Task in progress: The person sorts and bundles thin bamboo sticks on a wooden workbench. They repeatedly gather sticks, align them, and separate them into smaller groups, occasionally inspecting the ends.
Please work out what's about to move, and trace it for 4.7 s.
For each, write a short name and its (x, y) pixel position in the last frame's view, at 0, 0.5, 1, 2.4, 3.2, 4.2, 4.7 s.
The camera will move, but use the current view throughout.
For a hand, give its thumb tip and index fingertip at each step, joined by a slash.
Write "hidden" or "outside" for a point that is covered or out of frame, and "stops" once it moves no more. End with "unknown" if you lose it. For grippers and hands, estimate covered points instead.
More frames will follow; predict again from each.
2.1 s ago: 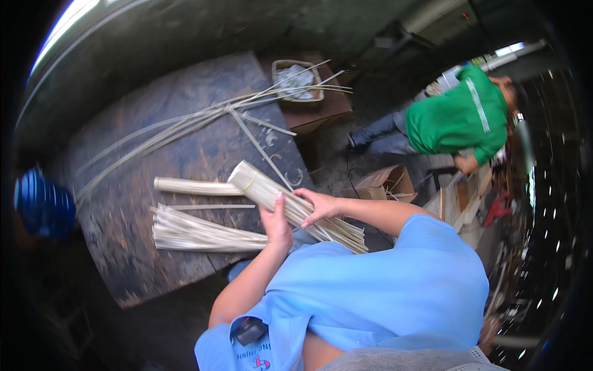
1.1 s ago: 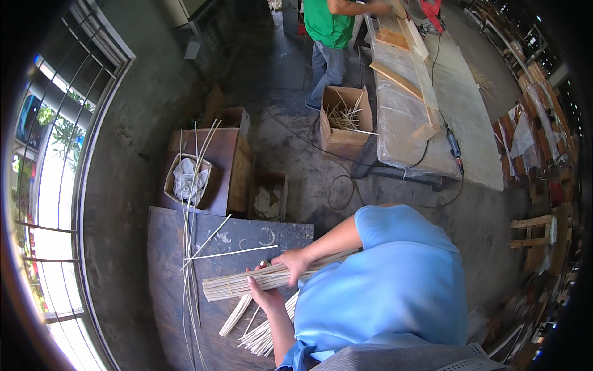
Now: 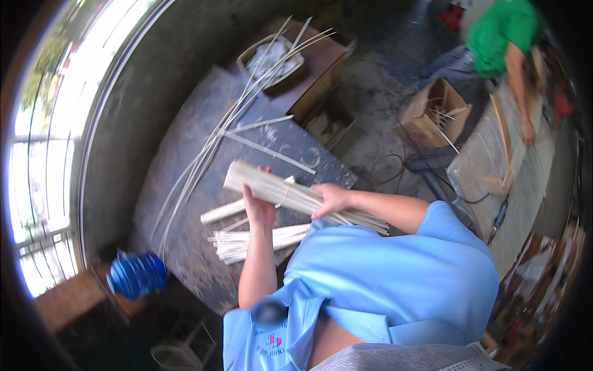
thick bundle of bamboo sticks: (298, 197) (288, 206) (255, 231) (236, 251) (213, 248) (217, 271) (213, 254)
left hand: (249, 183)/(261, 169) (264, 192)/(271, 183) (245, 221)/(251, 214) (249, 255)/(247, 244) (200, 237)/(204, 228) (217, 268)/(217, 264) (221, 250)/(216, 242)
right hand: (314, 219)/(309, 199) (311, 219)/(305, 203) (308, 231)/(296, 210) (283, 252)/(273, 237) (276, 244)/(265, 239) (274, 235)/(274, 232) (253, 247)/(255, 242)

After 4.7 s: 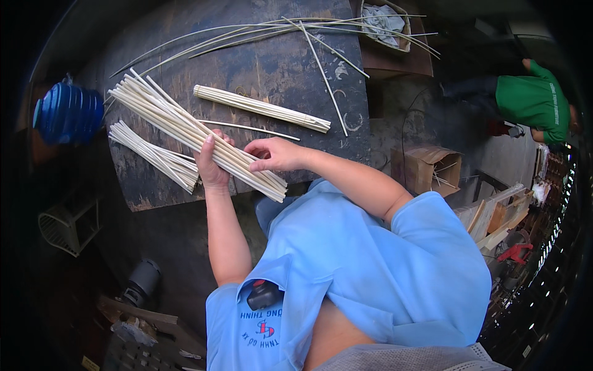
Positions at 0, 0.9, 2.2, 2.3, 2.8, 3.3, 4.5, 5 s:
thick bundle of bamboo sticks: (202, 138) (245, 140) (251, 138) stops
slim bundle of bamboo sticks: (262, 108) (257, 106) (164, 110) (148, 116) (175, 108) (221, 87) (198, 140) (284, 113)
single bamboo stick: hidden hidden (347, 159) (331, 124) (307, 75) stops
left hand: (210, 137)/(204, 123) (251, 129)/(236, 140) (150, 96)/(162, 97) (127, 108)/(142, 100) (159, 108)/(189, 75) (231, 99)/(243, 83) (216, 182)/(220, 165) (254, 153)/(244, 137)
right hand: (251, 160)/(250, 154) (308, 133)/(309, 128) (389, 167)/(389, 164) (390, 160)/(390, 157) (293, 129)/(290, 122) (283, 175)/(280, 171) (244, 87)/(240, 86) (328, 121)/(315, 101)

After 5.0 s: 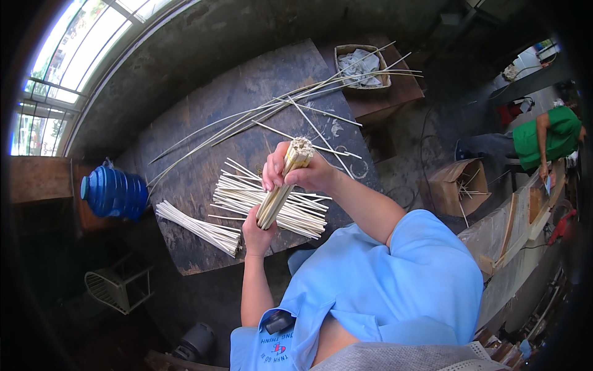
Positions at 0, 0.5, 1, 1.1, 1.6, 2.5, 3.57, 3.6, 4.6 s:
thick bundle of bamboo sticks: (271, 200) (271, 200) (271, 200) (271, 200) (271, 200) (271, 200) (270, 212) (269, 213) (293, 206)
slim bundle of bamboo sticks: (283, 183) (215, 187) (236, 192) (255, 187) (303, 192) (272, 145) (298, 150) stops
left hand: (273, 218)/(262, 206) (270, 199)/(263, 190) (240, 189)/(230, 183) (247, 191)/(220, 183) (318, 195)/(316, 179) (256, 160)/(252, 156) (257, 209)/(267, 207) (257, 207)/(267, 204) (319, 208)/(302, 188)
right hand: (289, 184)/(281, 173) (285, 233)/(265, 201) (286, 225)/(282, 219) (291, 217)/(287, 214) (330, 180)/(320, 174) (311, 178)/(312, 166) (272, 223)/(278, 207) (273, 223)/(277, 208) (299, 213)/(290, 184)

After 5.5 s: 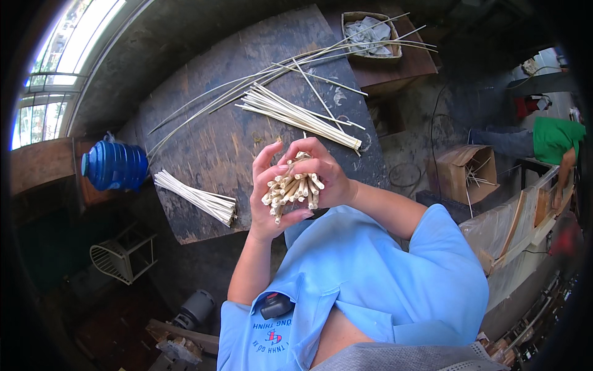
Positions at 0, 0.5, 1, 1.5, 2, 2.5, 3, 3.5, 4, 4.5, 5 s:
thick bundle of bamboo sticks: (295, 184) (273, 188) (214, 197) (171, 210) (159, 210) (171, 203) (187, 200) (165, 206) (152, 208) (136, 218) (151, 244)
small bunch of bamboo sticks: hidden (322, 178) (320, 150) (289, 120) (278, 117) (281, 107) (250, 136) (274, 89) (274, 132) (331, 140) (355, 144)
left hand: (312, 216)/(287, 166) (302, 199)/(292, 190) (255, 196)/(251, 185) (161, 194)/(167, 186) (113, 233)/(122, 220) (107, 236)/(114, 221) (106, 221)/(117, 206) (97, 248)/(102, 236) (86, 267)/(92, 252) (83, 327)/(82, 313) (100, 347)/(98, 337)
right hand: (289, 201)/(292, 174) (304, 194)/(307, 178) (313, 151)/(319, 146) (285, 84)/(281, 86) (275, 76)/(267, 83) (249, 93)/(248, 93) (233, 162)/(238, 154) (230, 89)/(239, 87) (250, 141)/(256, 137) (281, 130)/(292, 132) (305, 99)/(330, 115)

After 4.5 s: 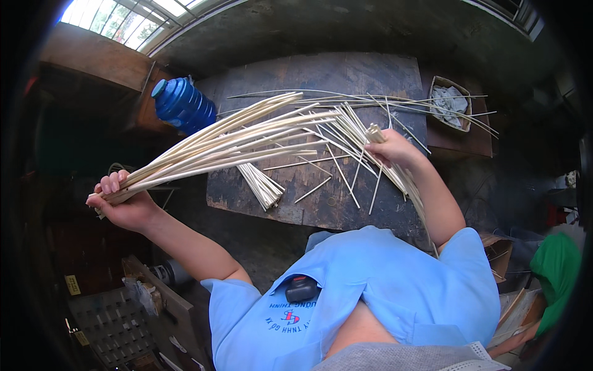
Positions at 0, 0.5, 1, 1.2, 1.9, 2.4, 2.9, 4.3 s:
thick bundle of bamboo sticks: (208, 150) (214, 182) (206, 204) (222, 204) (279, 186) (296, 172) (297, 176) (298, 145)
small bunch of bamboo sticks: (400, 172) (428, 173) (383, 225) (389, 243) (430, 202) (427, 216) (440, 195) (341, 146)
left hand: (88, 206)/(100, 192) (93, 233)/(101, 224) (105, 204)/(113, 199) (117, 186)/(127, 185) (137, 164)/(157, 156) (145, 121)/(161, 115) (167, 116)/(185, 98) (228, 69)/(254, 64)
right hand: (367, 146)/(374, 152) (410, 128)/(420, 146) (401, 188)/(404, 193) (382, 214)/(392, 215) (397, 206)/(406, 203) (390, 211)/(395, 211) (448, 143)/(446, 153) (281, 132)/(285, 101)

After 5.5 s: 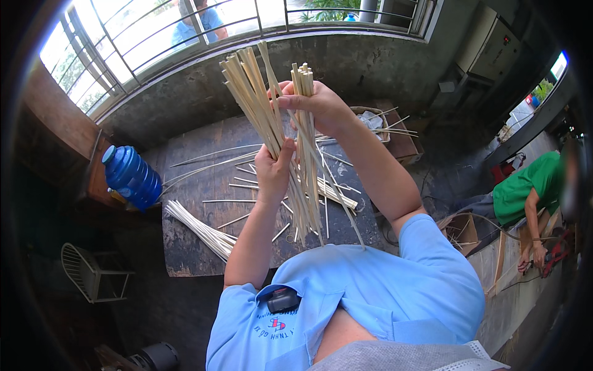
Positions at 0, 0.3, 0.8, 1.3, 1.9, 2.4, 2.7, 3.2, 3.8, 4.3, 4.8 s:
thick bundle of bamboo sticks: (273, 139) (262, 141) (257, 142) (198, 152) (283, 220) (271, 227) (291, 198) (268, 190) (186, 264) (193, 270) (200, 253)
flared bundle of pale bamboo sticks: (202, 230) (202, 230) (202, 230) (202, 230) (202, 230) (202, 230) (202, 230) (202, 230) (197, 229) (203, 204) (196, 203)
small bunch of bamboo sticks: (307, 148) (315, 142) (320, 138) (348, 125) (376, 169) (363, 185) (308, 188) hidden hidden hidden hidden
single bamboo stick: (298, 134) (309, 137) (309, 133) (324, 128) (355, 166) (310, 186) hidden hidden hidden hidden hidden
left hand: (290, 140)/(293, 145) (276, 136)/(278, 145) (283, 142)/(277, 143) (224, 146)/(222, 149) (284, 233)/(278, 230) (278, 220)/(276, 221) (304, 201)/(297, 194) (280, 202)/(274, 195) (193, 259)/(191, 259) (197, 265)/(196, 265) (193, 240)/(191, 245)
right hand: (280, 98)/(281, 99) (295, 87)/(295, 91) (305, 89)/(302, 91) (332, 70)/(328, 70) (345, 137)/(350, 137) (323, 146)/(328, 148) (292, 141)/(293, 147) (261, 142)/(259, 144) (215, 243)/(230, 226) (222, 226)/(227, 208) (228, 228)/(232, 217)

